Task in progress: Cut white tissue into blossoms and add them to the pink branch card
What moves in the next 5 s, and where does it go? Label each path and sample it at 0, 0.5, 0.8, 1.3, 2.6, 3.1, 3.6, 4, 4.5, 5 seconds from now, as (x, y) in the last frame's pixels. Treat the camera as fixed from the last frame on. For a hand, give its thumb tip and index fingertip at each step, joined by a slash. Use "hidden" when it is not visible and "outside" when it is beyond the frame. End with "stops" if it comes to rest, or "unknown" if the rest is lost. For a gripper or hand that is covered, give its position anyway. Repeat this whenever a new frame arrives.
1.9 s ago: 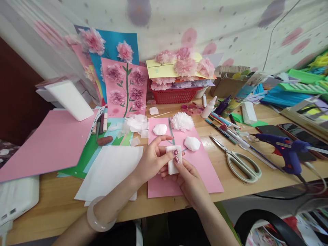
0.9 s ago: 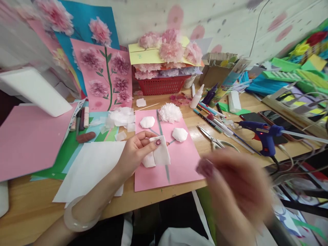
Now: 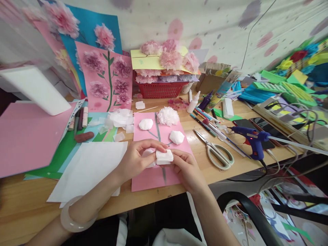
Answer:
small folded white tissue square: (164, 156) (164, 157) (163, 156) (164, 144) (148, 122) (134, 123) (137, 125) (139, 127) (146, 138) (152, 143)
scissors with pale green handles: (213, 149) (213, 149) (213, 149) (213, 149) (211, 148) (174, 191) hidden hidden hidden (177, 199)
left hand: (160, 154)/(166, 154) (156, 153)/(165, 158) (156, 152)/(165, 156) (166, 155)/(160, 140) (142, 127)/(143, 127) (132, 127)/(132, 128) (135, 128)/(134, 131) (136, 128)/(135, 129) (141, 139)/(137, 138) (149, 144)/(151, 142)
right hand: (167, 154)/(159, 150) (174, 154)/(165, 152) (166, 158)/(159, 151) (165, 151)/(159, 146) (216, 152)/(218, 155) (192, 177)/(167, 185) (214, 175)/(144, 192) (210, 173)/(151, 194) (209, 175)/(154, 203) (186, 177)/(162, 199)

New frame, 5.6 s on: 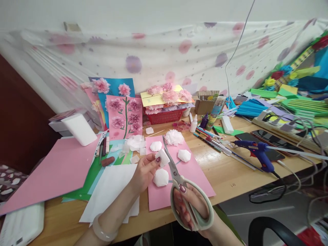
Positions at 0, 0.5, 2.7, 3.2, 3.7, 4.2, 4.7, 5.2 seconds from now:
small folded white tissue square: (162, 158) (160, 153) (159, 127) (159, 127) (159, 127) hidden hidden hidden
scissors with pale green handles: (180, 184) (218, 161) hidden hidden (217, 157) stops
white tissue sheet: (108, 189) (108, 189) (108, 189) (112, 193) (127, 141) (147, 111) (149, 120) (144, 123)
left hand: (160, 158)/(161, 159) (158, 154)/(157, 147) (104, 168)/(98, 173) (101, 176)/(99, 179) (110, 136)/(106, 137) (140, 112)/(136, 110) (135, 118)/(137, 110) (134, 119)/(137, 111)
right hand: (177, 181)/(178, 202) (217, 165)/(217, 166) unknown

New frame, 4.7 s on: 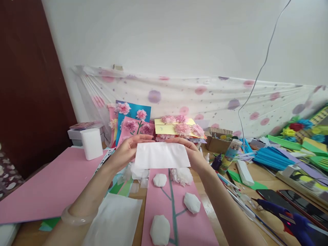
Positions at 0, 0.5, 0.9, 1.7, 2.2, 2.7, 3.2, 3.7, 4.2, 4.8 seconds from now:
white tissue sheet: (162, 155) (157, 158) (154, 155) (148, 149) (148, 149) (147, 150) (144, 148) (148, 146) (150, 143) (160, 154)
left hand: (147, 148)/(151, 139) (146, 149)/(151, 141) (139, 142)/(143, 137) (140, 142)/(143, 136) (139, 142)/(143, 136) (138, 141)/(141, 136) (135, 140)/(138, 136) (149, 144)/(148, 143) (146, 142)/(144, 141) (143, 143)/(140, 139)
right hand: (174, 146)/(168, 142) (170, 148)/(163, 143) (170, 151)/(167, 150) (166, 160)/(152, 159) (167, 160)/(154, 163) (164, 163)/(154, 162) (152, 159)/(151, 155) (156, 151)/(153, 157) (171, 139)/(168, 148) (173, 141)/(176, 150)

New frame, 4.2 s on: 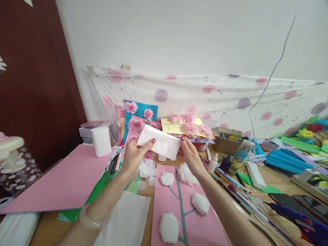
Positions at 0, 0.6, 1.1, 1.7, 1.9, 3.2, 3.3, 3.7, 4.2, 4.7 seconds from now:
white tissue sheet: (159, 142) (169, 153) (169, 184) (175, 174) (176, 171) (167, 152) (165, 153) (168, 161) (165, 159) (168, 159)
left hand: (156, 141)/(153, 140) (152, 142)/(150, 138) (175, 171)/(177, 161) (168, 169)/(172, 161) (166, 166)/(169, 159) (158, 142)/(146, 141) (157, 142)/(146, 142) (162, 145)/(152, 142) (157, 142)/(149, 142) (161, 145)/(152, 140)
right hand: (181, 138)/(177, 147) (182, 141)/(185, 150) (169, 157)/(181, 165) (182, 151)/(190, 159) (183, 150)/(188, 158) (174, 144)/(175, 147) (174, 145)/(174, 147) (175, 144)/(172, 148) (174, 144)/(175, 155) (177, 144)/(178, 156)

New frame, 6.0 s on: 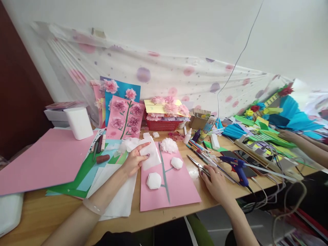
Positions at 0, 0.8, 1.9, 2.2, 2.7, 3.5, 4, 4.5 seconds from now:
white tissue sheet: (150, 153) (149, 154) (150, 155) (156, 154) (155, 153) (156, 156) (154, 158) (160, 168)
left hand: (150, 156)/(151, 143) (149, 158)/(151, 146) (150, 159)/(152, 150) (159, 166)/(165, 161) (160, 166)/(165, 161) (159, 168)/(163, 168) (159, 166)/(164, 165) (162, 164)/(165, 164)
right hand: (203, 172)/(201, 168) (212, 169)/(213, 165) (193, 172)/(197, 169) (182, 171)/(178, 163) (174, 171)/(170, 164) (172, 173)/(169, 166) (173, 171)/(171, 164) (175, 169)/(175, 161)

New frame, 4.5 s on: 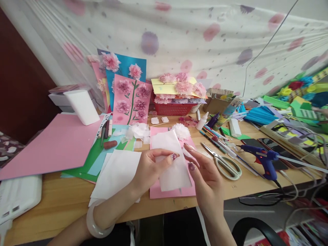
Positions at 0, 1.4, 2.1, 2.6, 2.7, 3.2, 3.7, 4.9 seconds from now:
scissors with pale green handles: (221, 161) (221, 161) (225, 159) (227, 157) (226, 155) (228, 166) stops
white tissue sheet: (171, 161) (166, 153) (165, 143) (165, 142) (165, 142) (175, 153) (174, 155) (178, 161)
left hand: (173, 156)/(177, 156) (171, 155)/(170, 145) (165, 146)/(160, 132) (165, 149)/(162, 132) (166, 150)/(163, 132) (174, 162)/(173, 137) (175, 164)/(175, 140) (177, 159)/(174, 138)
right hand: (190, 163)/(190, 153) (302, 206)/(314, 219) (231, 162)/(226, 159) (221, 163)/(216, 159) (222, 163)/(222, 158) (212, 158)/(200, 164) (192, 158)/(183, 170) (186, 159)/(191, 172)

